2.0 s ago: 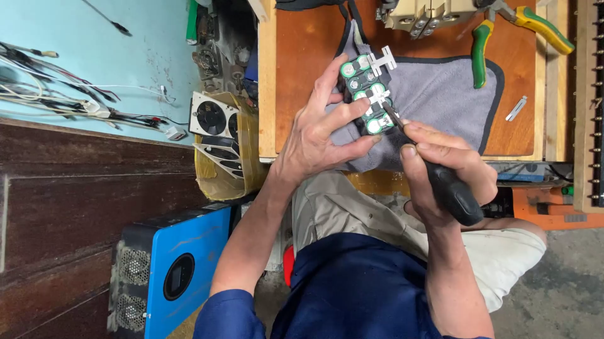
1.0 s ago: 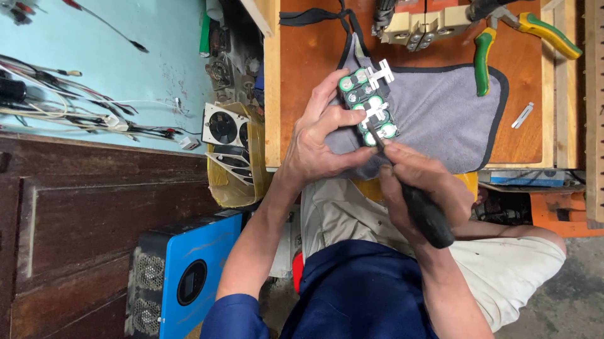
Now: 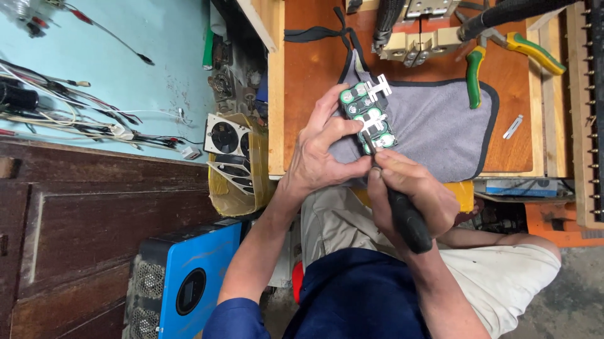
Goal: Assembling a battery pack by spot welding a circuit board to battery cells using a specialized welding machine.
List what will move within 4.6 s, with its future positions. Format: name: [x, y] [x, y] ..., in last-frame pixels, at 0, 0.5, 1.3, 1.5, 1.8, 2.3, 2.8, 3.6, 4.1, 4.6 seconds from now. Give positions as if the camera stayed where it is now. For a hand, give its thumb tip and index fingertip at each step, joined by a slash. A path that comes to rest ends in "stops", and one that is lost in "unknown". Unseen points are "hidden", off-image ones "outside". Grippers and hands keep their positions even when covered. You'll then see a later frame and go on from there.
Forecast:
green-topped battery pack with nickel strips: [368, 118] [366, 118] [365, 118] [365, 117] [364, 117] [365, 115] [367, 115] [384, 106] [396, 110] [403, 89]
black-handled screwdriver: [399, 205] [411, 194] [418, 183] [417, 179] [415, 177] [412, 179] [413, 181] [419, 176] [426, 180] [429, 153]
left hand: [377, 158]/[364, 127] [375, 157]/[363, 130] [375, 155]/[363, 130] [374, 155]/[361, 130] [372, 152]/[361, 129] [375, 152]/[364, 128] [374, 151]/[363, 127] [386, 145]/[376, 115] [394, 148]/[389, 116] [395, 124]/[391, 93]
right hand: [369, 165]/[377, 175] [379, 154]/[388, 162] [386, 147]/[394, 155] [385, 145]/[394, 152] [380, 146]/[393, 145] [376, 151]/[389, 149] [385, 144]/[393, 152] [401, 134]/[401, 145] [409, 141]/[411, 153] [416, 112]/[416, 123]

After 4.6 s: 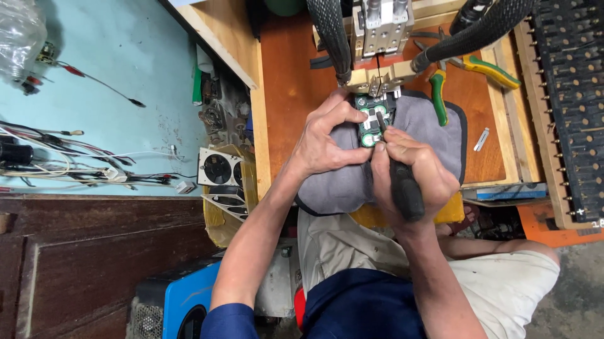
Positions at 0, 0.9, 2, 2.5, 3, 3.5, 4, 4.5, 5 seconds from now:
green-topped battery pack with nickel strips: [375, 116] [372, 105] stops
black-handled screwdriver: [401, 176] [393, 162] [390, 161] [391, 160] [391, 160] [410, 163] [421, 173] [410, 174] [406, 171]
left hand: [372, 148]/[363, 121] [369, 140]/[359, 110] stops
right hand: [384, 139]/[386, 150] [376, 127]/[379, 135] [375, 126]/[377, 134] [375, 126]/[377, 135] [376, 126]/[378, 135] [388, 128]/[394, 135] [395, 137]/[404, 142] [381, 141]/[391, 145] [383, 136]/[389, 142]

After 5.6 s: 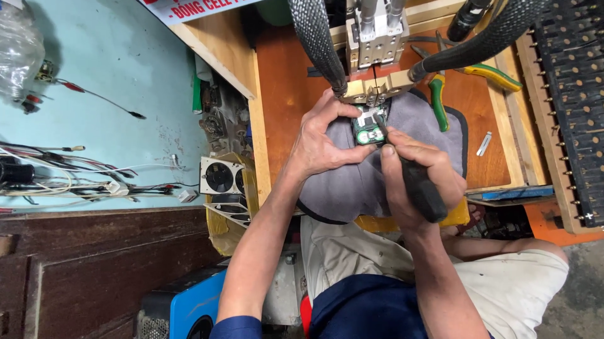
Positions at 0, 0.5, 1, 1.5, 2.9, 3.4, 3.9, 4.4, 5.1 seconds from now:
green-topped battery pack with nickel strips: [369, 115] [368, 116] [369, 114] [369, 116] [372, 116] [373, 116] [370, 128] [386, 124] [383, 116]
black-handled screwdriver: [414, 176] [409, 168] [404, 163] [511, 188] [497, 180] [496, 182] [495, 183] [494, 182] [498, 195]
left hand: [371, 146]/[358, 116] [370, 147]/[359, 116] [373, 148]/[361, 116] [371, 145]/[356, 114] [374, 142]/[346, 99] [374, 142]/[347, 100] [375, 164]/[346, 112] [388, 163]/[357, 96] [383, 144]/[364, 88]
right hand: [385, 142]/[394, 150] [382, 134]/[388, 140] [380, 129]/[386, 140] [496, 157]/[501, 158] [480, 144]/[481, 147] [483, 148]/[481, 151] [482, 146]/[483, 151] [484, 148]/[484, 152] [485, 162]/[487, 163]

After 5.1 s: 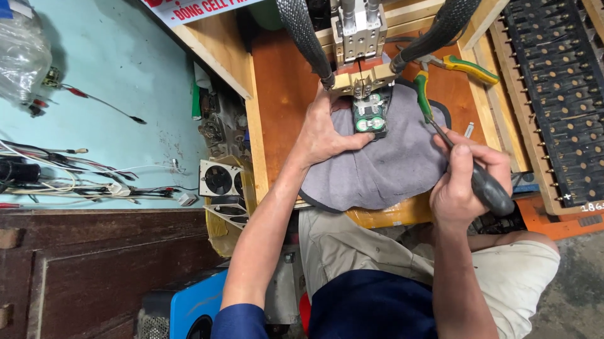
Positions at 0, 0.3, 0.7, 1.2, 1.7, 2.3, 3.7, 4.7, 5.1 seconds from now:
black-handled screwdriver: [477, 176] [414, 171] [393, 157] [389, 156] [383, 156] [381, 157] [384, 161] [379, 157] [380, 157]
left hand: [371, 134]/[351, 82] [374, 136]/[346, 79] [372, 139]/[345, 83] [374, 138]/[346, 83] [373, 134]/[348, 71] [373, 135]/[351, 77] [375, 133]/[348, 71] [370, 131]/[345, 64] [373, 132]/[349, 70]
right hand: [463, 146]/[466, 147] [380, 140]/[395, 145] [365, 128]/[377, 133] [366, 127]/[373, 132] [364, 125]/[370, 131] [362, 125]/[367, 130] [364, 128]/[371, 133] [362, 124]/[365, 133] [362, 123]/[366, 132]

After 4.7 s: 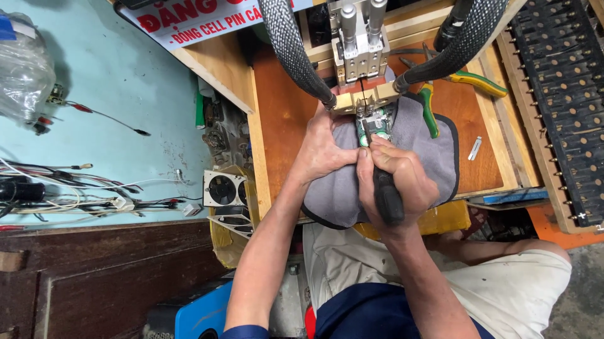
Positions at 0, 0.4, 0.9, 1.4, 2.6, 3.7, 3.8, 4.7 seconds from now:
black-handled screwdriver: [383, 181] [384, 181] [384, 181] [383, 182] [475, 147] [417, 164] [419, 158] [423, 145]
left hand: [373, 148]/[346, 81] [376, 150]/[351, 87] [378, 149]/[357, 97] [372, 148]/[351, 93] [387, 160]/[365, 103] [381, 145]/[361, 90] [379, 137]/[358, 87] [366, 131]/[359, 94]
right hand: [364, 146]/[368, 156] [365, 145]/[369, 154] [365, 147]/[369, 156] [365, 147]/[368, 158] [443, 130]/[440, 133] [384, 152]/[415, 135] [391, 145]/[418, 130] [391, 140]/[420, 122]

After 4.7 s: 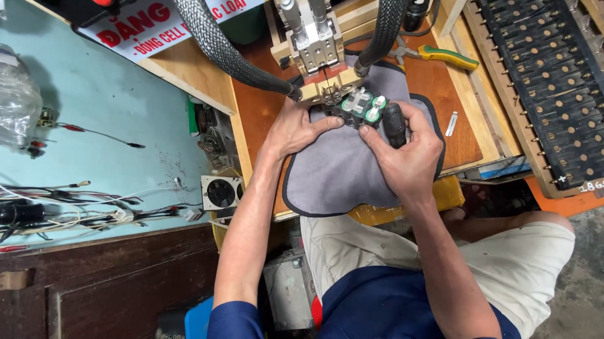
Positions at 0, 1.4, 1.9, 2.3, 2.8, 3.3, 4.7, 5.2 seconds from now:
green-topped battery pack with nickel strips: [355, 105] [362, 96] [350, 99] [335, 102] [309, 146] [327, 170] [315, 173] [318, 171]
black-handled screwdriver: [394, 127] [400, 116] [403, 122] [403, 147] [394, 124] [429, 133] [544, 71] [402, 133]
gray cloth with black trim: [357, 148] [358, 143] [359, 145] [355, 147] [358, 163] [359, 166] [359, 166] [340, 165]
green and yellow pliers: [415, 58] [415, 58] [415, 58] [415, 58] [415, 58] [415, 58] [580, 51] [549, 54]
left hand: [341, 119]/[331, 84] [347, 109]/[337, 78] [334, 112]/[317, 72] [327, 114]/[301, 87] [325, 173]/[287, 163] [333, 213]/[299, 196] [321, 215]/[298, 172] [316, 121]/[316, 118]
right hand: [364, 126]/[390, 105] [369, 115]/[403, 78] [380, 121]/[403, 95] [380, 147]/[391, 129] [379, 131]/[383, 113] [400, 143]/[405, 132] [536, 86]/[562, 91] [399, 144]/[416, 145]

